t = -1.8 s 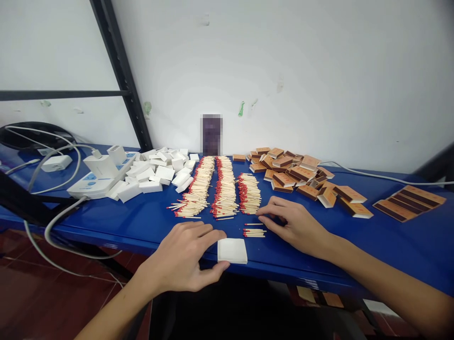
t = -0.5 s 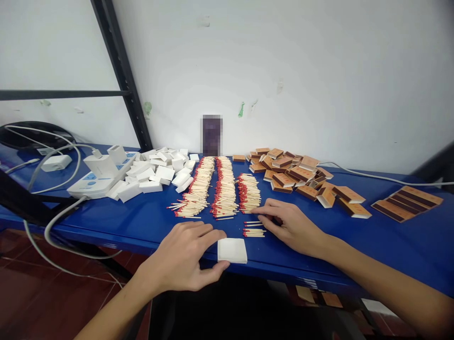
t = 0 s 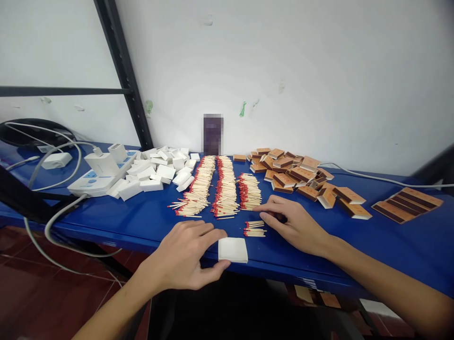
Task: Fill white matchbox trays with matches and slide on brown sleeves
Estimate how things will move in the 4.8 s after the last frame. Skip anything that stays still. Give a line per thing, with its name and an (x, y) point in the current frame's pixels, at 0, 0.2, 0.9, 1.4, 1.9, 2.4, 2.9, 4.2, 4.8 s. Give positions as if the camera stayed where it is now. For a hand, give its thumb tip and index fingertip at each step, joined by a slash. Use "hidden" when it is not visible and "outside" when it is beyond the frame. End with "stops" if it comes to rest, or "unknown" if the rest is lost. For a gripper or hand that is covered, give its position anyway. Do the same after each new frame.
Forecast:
white matchbox tray: (233, 250) (232, 249) (233, 250) (233, 250) (232, 243) (233, 242) (238, 237) (238, 235) (241, 238)
bunch of red-tipped matches: (255, 230) (255, 230) (255, 230) (255, 230) (252, 230) (253, 229) (253, 217) (237, 237) (241, 239)
left hand: (224, 260)/(226, 240) (225, 260)/(226, 240) (224, 260)/(226, 240) (224, 260)/(226, 240) (225, 255)/(225, 237) (227, 252)/(225, 236) (233, 249)/(229, 232) (237, 250)/(242, 233) (235, 247)/(245, 235)
right hand: (261, 214)/(252, 215) (259, 214)/(249, 213) (258, 215)/(258, 222) (259, 215)/(249, 217) (254, 227)/(260, 231) (253, 232)/(262, 233) (256, 223)/(267, 226) (269, 253)/(270, 260) (274, 240)/(269, 247)

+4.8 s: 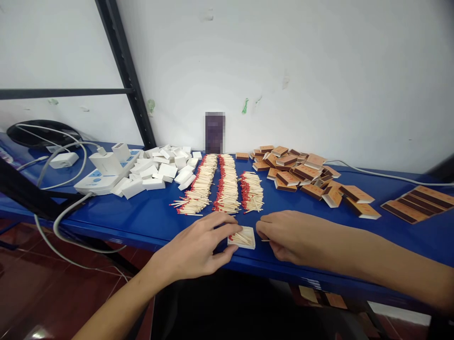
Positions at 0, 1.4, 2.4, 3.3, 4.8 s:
left hand: (236, 245)/(246, 234) (232, 258)/(242, 244) (229, 257)/(239, 244) (229, 258)/(238, 247) (229, 258)/(238, 248)
right hand: (276, 240)/(271, 247) (258, 209)/(260, 211) (259, 202)/(257, 198) (262, 220)/(259, 218) (260, 209)/(254, 209)

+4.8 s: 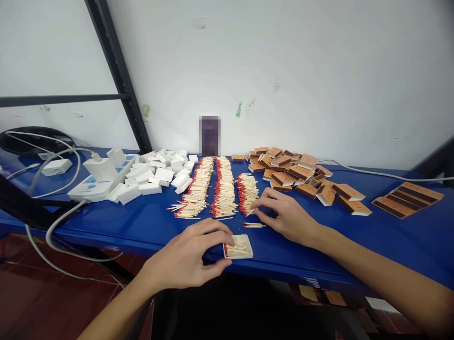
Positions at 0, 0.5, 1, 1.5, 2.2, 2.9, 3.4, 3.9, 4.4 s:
right hand: (257, 210)/(251, 210) (258, 221)/(255, 222) (254, 223)/(255, 222) (261, 219)/(256, 220) (260, 211)/(258, 214) (260, 220)/(259, 225) (259, 214)/(255, 216) (258, 216)/(257, 219) (257, 218)/(258, 222)

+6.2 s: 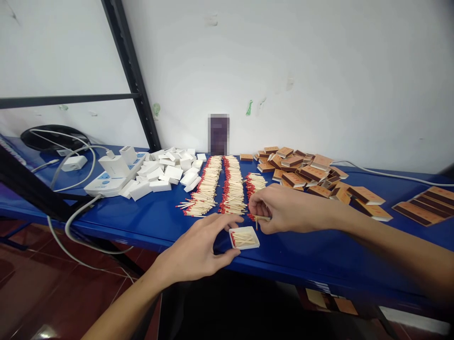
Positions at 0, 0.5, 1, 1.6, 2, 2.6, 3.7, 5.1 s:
white matchbox tray: (244, 238) (242, 240) (245, 239) (245, 239) (243, 239) (244, 239) (244, 240) (248, 251)
bunch of red-tipped matches: (260, 218) (243, 233) hidden hidden hidden hidden hidden hidden
left hand: (236, 251)/(245, 224) (237, 251)/(241, 231) (239, 251)/(245, 235) (236, 251)/(254, 233) (232, 251)/(260, 240) (233, 251)/(253, 235) (234, 252)/(233, 237) (237, 264)/(245, 251)
right hand: (264, 228)/(261, 222) (249, 241)/(247, 239) (266, 236)/(264, 237) (271, 221)/(257, 223) (264, 225)/(265, 227) (262, 235)/(265, 238) (251, 232)/(252, 235) (265, 220)/(264, 223)

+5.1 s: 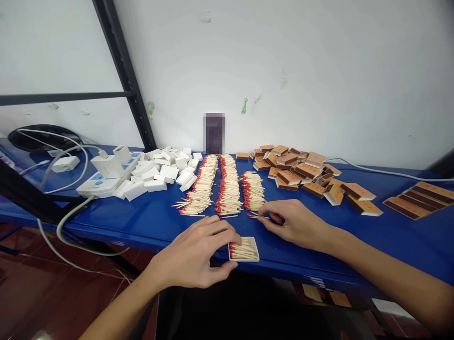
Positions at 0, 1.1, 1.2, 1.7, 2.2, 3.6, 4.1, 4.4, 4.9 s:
left hand: (233, 262)/(240, 249) (233, 262)/(240, 250) (233, 262)/(240, 249) (234, 262)/(240, 250) (234, 263)/(240, 249) (234, 263)/(240, 249) (234, 262)/(242, 249) (233, 262)/(241, 246) (231, 261)/(241, 237)
right hand: (260, 218)/(260, 221) (264, 221)/(264, 224) (265, 222)/(265, 223) (267, 217)/(271, 222) (264, 213)/(265, 216) (261, 210)/(260, 215) (262, 213)/(261, 217) (263, 217)/(266, 223) (267, 225)/(266, 224)

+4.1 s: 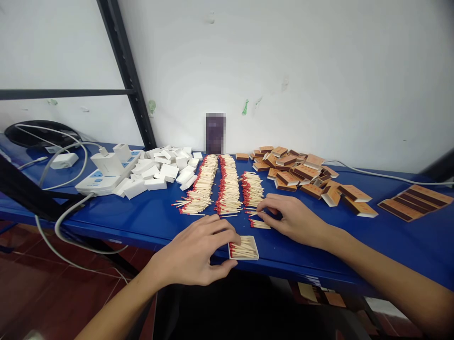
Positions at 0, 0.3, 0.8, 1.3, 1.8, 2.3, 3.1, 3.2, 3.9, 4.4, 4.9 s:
white matchbox tray: (244, 247) (243, 248) (242, 246) (239, 237) stops
bunch of red-tipped matches: (260, 224) (258, 222) (259, 221) (257, 219) (248, 217) (235, 232) (235, 234) (235, 234) hidden hidden hidden
left hand: (233, 261)/(241, 248) (232, 261)/(240, 245) (231, 259)/(241, 236) (231, 252)/(239, 227) (234, 253)/(239, 213) (235, 253)/(237, 228) (235, 253)/(237, 229) (234, 252)/(237, 229) (236, 255)/(243, 235) (235, 251)/(242, 239) (235, 252)/(241, 235)
right hand: (261, 213)/(260, 216) (262, 216)/(265, 222) (266, 225)/(265, 224) (267, 225)/(273, 224) (257, 224)/(261, 222) (246, 238)/(249, 240) (244, 234)/(243, 237) (244, 234)/(244, 236) (242, 220)/(236, 224) (256, 217)/(257, 221) (246, 234)/(246, 238)

